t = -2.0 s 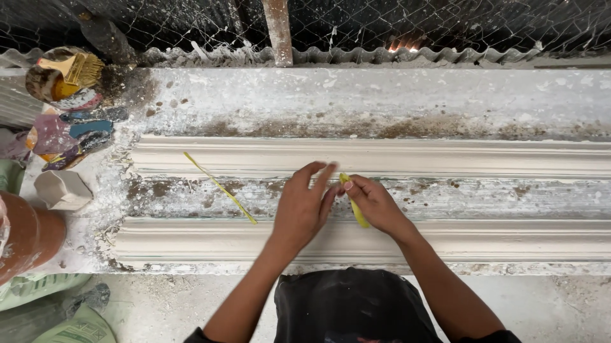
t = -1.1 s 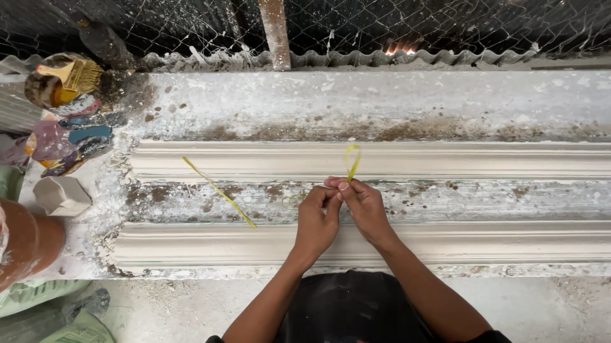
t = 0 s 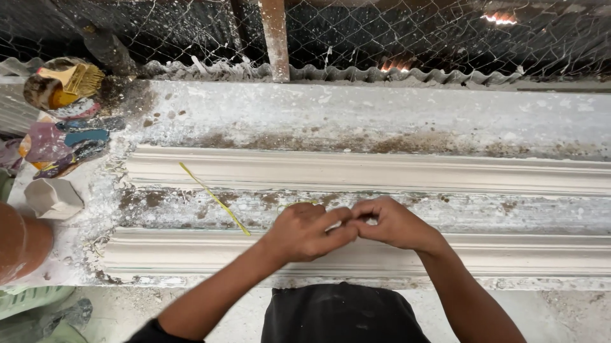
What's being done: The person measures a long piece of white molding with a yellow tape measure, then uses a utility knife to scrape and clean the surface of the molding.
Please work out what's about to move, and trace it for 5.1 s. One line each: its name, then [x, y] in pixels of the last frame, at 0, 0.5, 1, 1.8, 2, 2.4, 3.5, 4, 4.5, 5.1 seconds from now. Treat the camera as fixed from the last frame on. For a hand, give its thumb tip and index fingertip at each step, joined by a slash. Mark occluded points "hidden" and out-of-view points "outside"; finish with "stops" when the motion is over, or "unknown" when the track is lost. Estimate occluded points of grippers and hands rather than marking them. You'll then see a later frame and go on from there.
yellow plastic strip: [346, 221] [338, 219] [347, 205] [335, 201] [332, 199] [342, 197] [346, 202] [338, 196] [322, 202] [348, 204]
left hand: [343, 232]/[350, 233] [332, 203]/[339, 208] [341, 214]/[342, 206] [329, 205]/[333, 207] [331, 205]/[334, 204] [337, 200]/[340, 200] [320, 199]/[318, 215] [311, 198]/[318, 199] [310, 186]/[318, 183] [334, 204]/[327, 206]
right hand: [353, 232]/[343, 229] [339, 211]/[339, 205] [352, 211]/[360, 209] [335, 214]/[331, 202] [340, 209]/[338, 201] [349, 200]/[348, 194] [373, 198]/[367, 213] [360, 196]/[359, 197] [335, 226]/[344, 226] [364, 208]/[367, 211]

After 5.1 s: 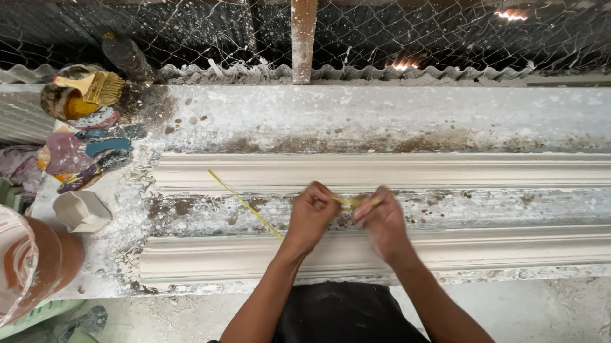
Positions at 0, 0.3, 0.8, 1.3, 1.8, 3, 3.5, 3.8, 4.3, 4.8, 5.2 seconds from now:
yellow plastic strip: [353, 201] [355, 195] [316, 215] [322, 215] [314, 218] hidden hidden hidden hidden hidden hidden
yellow plastic strip: [245, 203] [245, 203] [245, 203] [245, 203] [245, 203] [255, 199] [344, 229] [333, 212] [341, 215] [378, 214] [422, 213]
left hand: [339, 201]/[332, 203] [324, 202]/[332, 203] [314, 198]/[308, 201] [306, 224]/[306, 226] [301, 212]/[295, 215] [256, 209]/[258, 199] [335, 241]/[343, 236] [328, 224]/[335, 232] [327, 226]/[329, 233] [327, 209]/[331, 185] [319, 203]/[331, 197]
right hand: [370, 204]/[373, 207] [366, 199]/[375, 201] [328, 229]/[333, 228] [331, 216]/[332, 216] [319, 222]/[321, 224] [342, 202]/[332, 205] [355, 180]/[349, 191] [347, 187]/[336, 193] [345, 187]/[331, 190] [340, 204]/[337, 212] [356, 205]/[343, 200]

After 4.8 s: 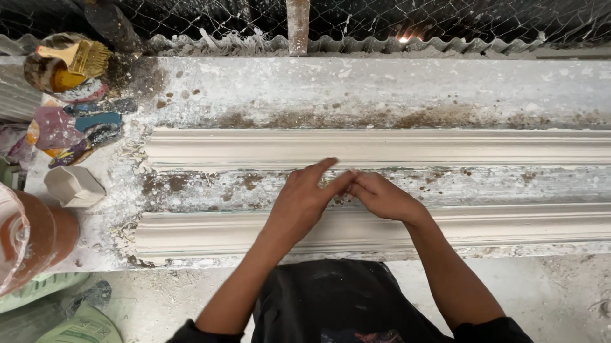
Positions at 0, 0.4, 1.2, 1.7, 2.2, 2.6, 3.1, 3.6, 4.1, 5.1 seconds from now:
yellow plastic strip: [353, 188] [362, 187] [396, 149] [400, 161] [405, 174] [411, 168] [415, 156] [409, 161] [410, 158] [421, 155]
left hand: [333, 188]/[338, 163] [326, 182]/[337, 176] [390, 180]/[387, 177] [406, 202]/[413, 203] [396, 172]/[400, 176] [400, 158]/[400, 164] [409, 165]/[408, 160] [403, 165]/[402, 166] [402, 163]/[403, 167] [413, 166]/[408, 152]
right hand: [349, 185]/[346, 192] [364, 185]/[351, 180] [389, 159]/[377, 154] [404, 197]/[395, 202] [402, 173]/[405, 172] [406, 166]/[418, 162] [409, 162]/[418, 161] [403, 162]/[402, 156] [407, 166]/[408, 159] [431, 153]/[429, 146]

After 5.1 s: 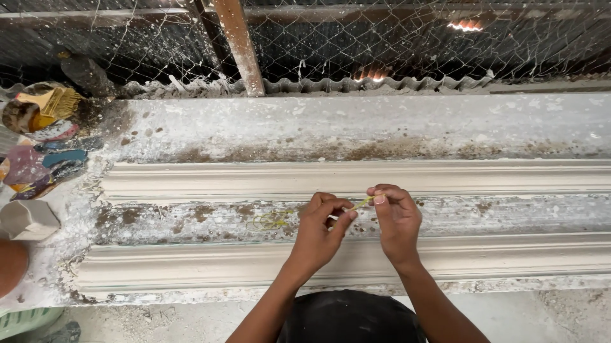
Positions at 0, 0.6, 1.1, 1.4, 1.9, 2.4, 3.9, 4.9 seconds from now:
yellow plastic strip: [361, 204] [361, 215] [342, 204] [353, 211] [356, 208] [312, 208] [267, 217] [258, 236]
left hand: [356, 215]/[352, 201] [337, 217]/[334, 233] [316, 210]/[324, 204] [357, 242]/[367, 240] [334, 223]/[337, 223] [294, 196]/[295, 188] [264, 218]/[257, 224] [246, 224]/[241, 226]
right hand: [378, 201]/[376, 193] [379, 213]/[379, 227] [367, 204]/[364, 206] [368, 203]/[366, 203] [374, 195]/[377, 198] [334, 229]/[342, 229] [276, 222]/[283, 221] [261, 245]/[266, 243]

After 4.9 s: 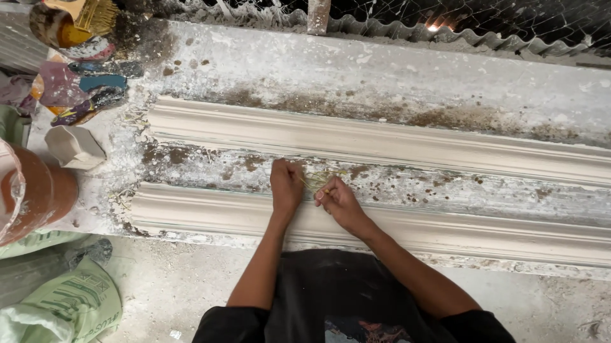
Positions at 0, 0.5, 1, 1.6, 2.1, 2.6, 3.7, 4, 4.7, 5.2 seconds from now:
bunch of thin yellow loops: [318, 181] [322, 181] [329, 185] [358, 170] [505, 106] outside outside outside hidden hidden
left hand: [300, 170]/[294, 171] [315, 184]/[315, 168] [317, 185]/[321, 174] [348, 161]/[348, 147] [483, 113]/[478, 94] [480, 143]/[471, 117] unknown
right hand: [319, 195]/[324, 193] [331, 184]/[333, 184] [323, 190]/[326, 164] [362, 179]/[362, 178] [506, 141]/[506, 142] outside outside outside [535, 31]/[506, 31] [298, 223]/[294, 219]

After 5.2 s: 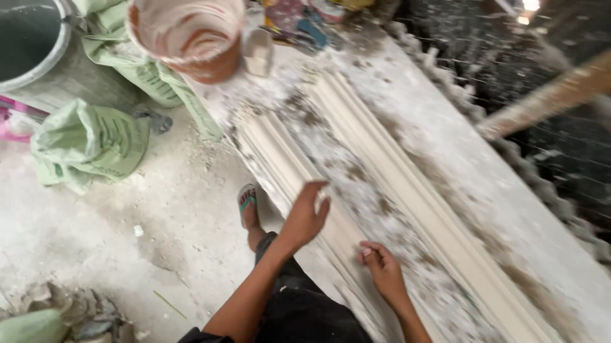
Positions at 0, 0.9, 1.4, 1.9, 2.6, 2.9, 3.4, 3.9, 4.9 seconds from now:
plaster-coated orange bucket: [189, 33] [222, 90] [271, 5] [284, 20] [261, 4] stops
small white plastic scoop: [258, 52] [267, 114] [280, 44] [290, 45] [278, 6] [278, 6] hidden hidden hidden
scraper with dark purple and yellow handle: [291, 40] [291, 40] [291, 40] [291, 40] [296, 53] [245, 29] [208, 42] [235, 138] [252, 140]
left hand: [328, 199]/[326, 182] [186, 111]/[178, 92] [221, 17]/[227, 14] [265, 39]/[261, 41] [280, 70]/[290, 59] [235, 52]/[242, 41] [203, 57]/[188, 39] [232, 148]/[231, 130] [243, 153]/[245, 148]
right hand: [367, 252]/[363, 245] [242, 121]/[258, 114] [291, 79]/[303, 65] [262, 191]/[277, 184] [267, 148]/[274, 159] [286, 155]/[288, 167] [286, 136]/[284, 139] [274, 138]/[281, 149] [284, 147]/[288, 140]

